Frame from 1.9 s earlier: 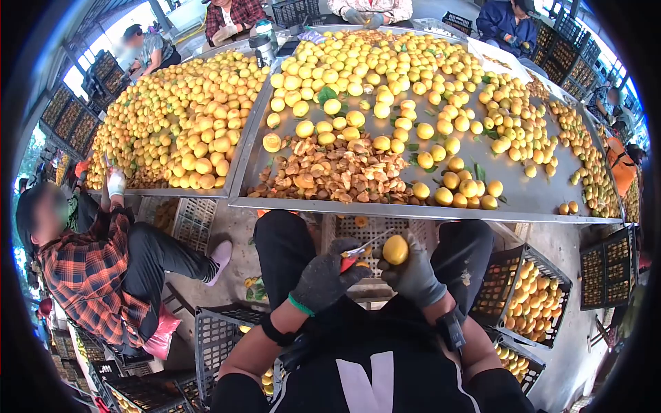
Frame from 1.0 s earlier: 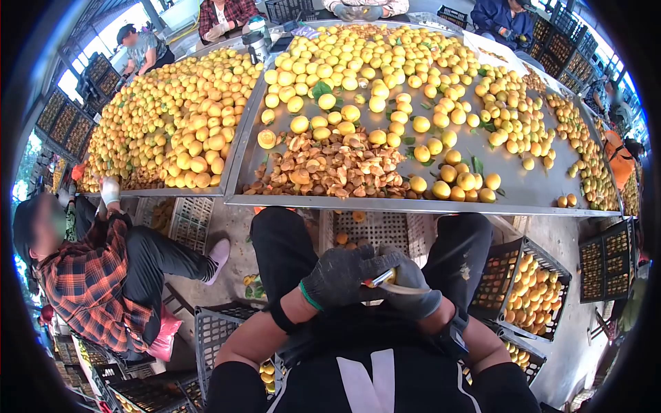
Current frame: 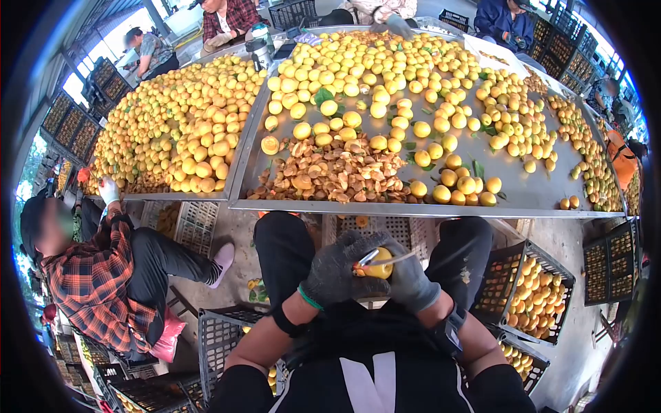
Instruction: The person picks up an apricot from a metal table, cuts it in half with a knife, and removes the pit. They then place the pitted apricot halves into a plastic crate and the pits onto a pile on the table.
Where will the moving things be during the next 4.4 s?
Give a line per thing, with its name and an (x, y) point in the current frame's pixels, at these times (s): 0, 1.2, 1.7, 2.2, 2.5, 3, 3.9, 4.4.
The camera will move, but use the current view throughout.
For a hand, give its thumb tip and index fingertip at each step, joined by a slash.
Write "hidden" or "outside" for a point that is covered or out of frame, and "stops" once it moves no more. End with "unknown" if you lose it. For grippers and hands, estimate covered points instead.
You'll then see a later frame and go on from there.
red-handled curved knife: (370, 263) (352, 228) (347, 230) (331, 232) (329, 230) (288, 204) (321, 236) (313, 237)
yellow apricot: (378, 263) (372, 251) (370, 302) (368, 303) (369, 300) (416, 225) (371, 302) (372, 302)
left hand: (387, 282)/(384, 239) (372, 253)/(369, 241) (369, 239)/(375, 232) (355, 252)/(367, 243) (348, 244)/(365, 231) (311, 206)/(319, 189) (349, 242)/(359, 239) (345, 251)/(350, 237)
right hand: (365, 277)/(373, 248) (370, 255)/(365, 242) (368, 289)/(356, 294) (365, 283)/(346, 297) (362, 290)/(351, 297) (417, 228)/(413, 209) (358, 293)/(352, 291) (379, 283)/(355, 288)

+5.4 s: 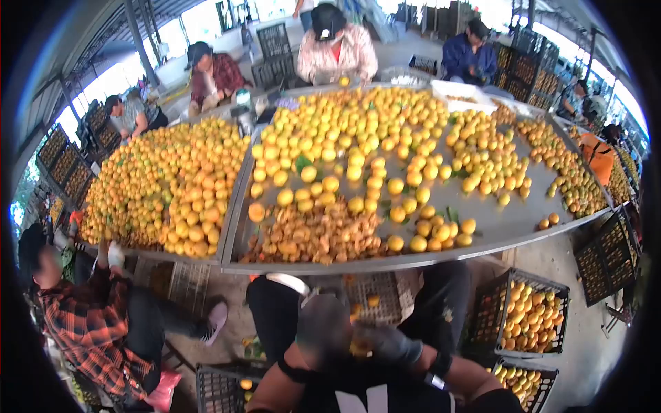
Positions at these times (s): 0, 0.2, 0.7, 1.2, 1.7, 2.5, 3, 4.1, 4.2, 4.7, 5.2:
red-handled curved knife: (305, 291) (288, 285) (301, 298) (314, 292) (298, 295) (293, 273) (293, 284) (306, 305) (305, 302) (302, 294) (306, 289)
yellow apricot: (360, 345) (359, 329) (362, 338) (358, 344) (360, 345) (373, 334) (369, 327) (358, 334) (357, 334) (355, 341) (363, 337)
left hand: (332, 294)/(337, 285) (308, 278)/(320, 274) (328, 298)/(333, 291) (340, 292)/(349, 293) (322, 289)/(336, 291) (318, 266)/(325, 268) (318, 278)/(325, 280) (332, 299)/(336, 294) (332, 296)/(337, 293) (324, 287)/(334, 291) (329, 280)/(337, 284)
right hand: (354, 342)/(348, 331) (358, 328)/(347, 316) (358, 342)/(354, 326) (353, 353)/(356, 336) (356, 358)/(359, 345) (368, 329)/(363, 314) (369, 320)/(361, 313) (350, 340)/(350, 326) (350, 341)/(351, 326) (354, 344)/(347, 333) (348, 344)/(356, 325)

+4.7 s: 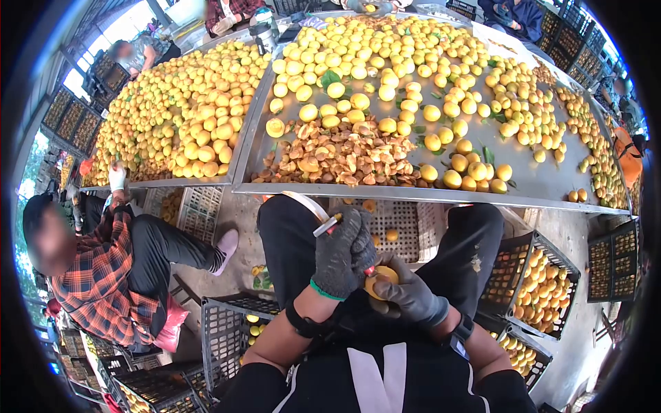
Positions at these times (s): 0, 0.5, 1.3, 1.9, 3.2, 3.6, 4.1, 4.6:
red-handled curved knife: (324, 219) (331, 212) (338, 200) (303, 209) (314, 216) (319, 218) (325, 220) (331, 222)
yellow apricot: (381, 282) (391, 278) (386, 259) (394, 249) hidden hidden hidden hidden
left hand: (353, 212)/(364, 218) (360, 202)/(370, 209) (362, 191)/(357, 203) (318, 206)/(328, 210) (332, 217)/(339, 222) (400, 253)/(396, 258) (369, 245)/(365, 253) (350, 232)/(350, 240)
right hand: (381, 286)/(372, 271) (372, 286)/(385, 262) (385, 275)/(374, 252) (387, 232)/(384, 232) (404, 159)/(399, 158) (513, 236)/(501, 236) (435, 355)/(431, 354) (521, 191)/(510, 189)

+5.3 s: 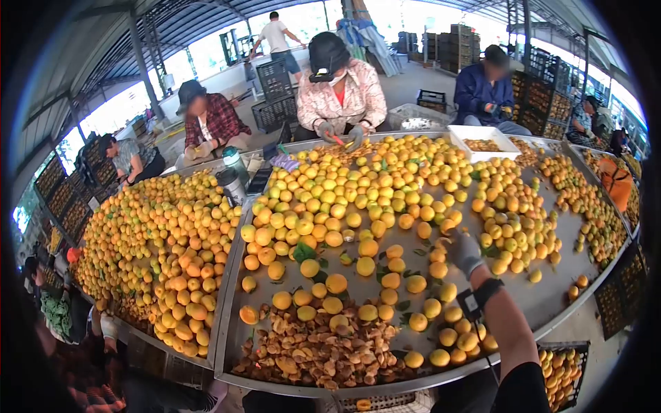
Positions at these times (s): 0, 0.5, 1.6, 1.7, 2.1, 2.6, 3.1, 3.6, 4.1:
yellow apricot: (450, 231) (440, 218) outside outside outside outside outside outside (387, 409)
left hand: (341, 393)/(348, 395) (341, 400)/(347, 399) outside outside outside outside outside outside outside
right hand: (441, 247)/(447, 236) (435, 229)/(439, 218) outside outside outside outside outside outside (396, 401)/(384, 395)

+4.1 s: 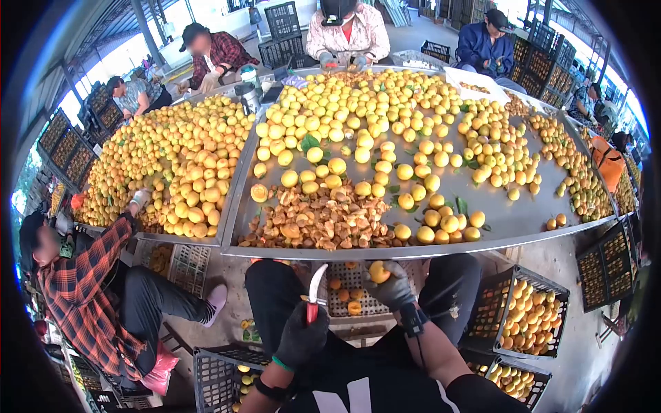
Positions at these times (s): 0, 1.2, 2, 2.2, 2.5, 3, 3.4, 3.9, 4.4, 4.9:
red-handled curved knife: (313, 299) (359, 331) (360, 332) (361, 330) (355, 295) (370, 323) (370, 331) (367, 326) (362, 305) (360, 300)
yellow apricot: (380, 272) (377, 328) (371, 323) (373, 319) (382, 308) (412, 307) (401, 315) (391, 313) (381, 290) (380, 285)
left hand: (322, 317)/(319, 312) (352, 344)/(349, 328) (349, 338)/(352, 323) (351, 334)/(353, 321) (358, 318)/(352, 298) (369, 334)/(365, 312) (358, 340)/(359, 327) (354, 334)/(359, 316) (364, 321)/(354, 303) (363, 314)/(352, 303)
right hand: (388, 265)/(377, 260) (373, 342)/(372, 312) (364, 340)/(366, 310) (362, 332)/(368, 305) (391, 300)/(375, 293) (401, 326)/(407, 292) (388, 336)/(395, 303) (382, 329)/(387, 298) (387, 297)/(377, 275) (377, 289)/(374, 273)

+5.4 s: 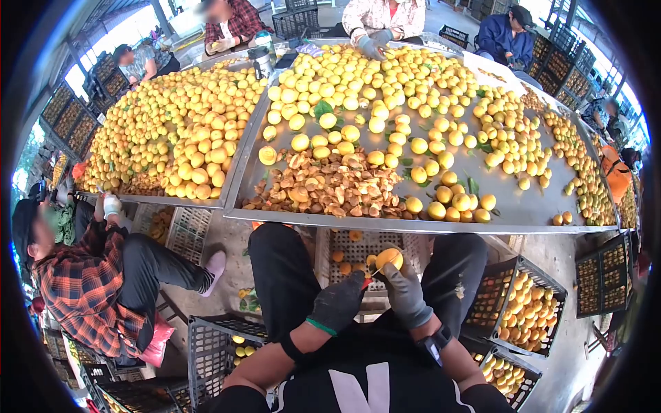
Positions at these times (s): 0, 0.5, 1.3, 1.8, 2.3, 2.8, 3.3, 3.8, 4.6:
red-handled curved knife: (370, 279) (366, 286) (373, 284) (367, 276) (366, 282) (353, 264) (345, 243) (339, 248) (339, 252)
yellow apricot: (389, 260) (384, 268) (374, 293) (370, 282) (371, 285) (371, 272) (402, 270) (366, 322) (363, 324)
left hand: (365, 289)/(358, 274) (362, 296)/(355, 282) (377, 311)/(370, 269) (380, 296)/(372, 270) (374, 298)/(369, 263) (383, 285)/(373, 257) (358, 261)/(351, 251) (362, 276)/(367, 268) (367, 277)/(374, 262)
right hand: (393, 262)/(381, 252) (380, 270)/(382, 259) (366, 301)/(367, 281) (374, 273)/(374, 263) (356, 295)/(366, 268) (386, 263)/(386, 251) (414, 255)/(399, 253) (365, 303)/(343, 314) (359, 309)/(344, 314)

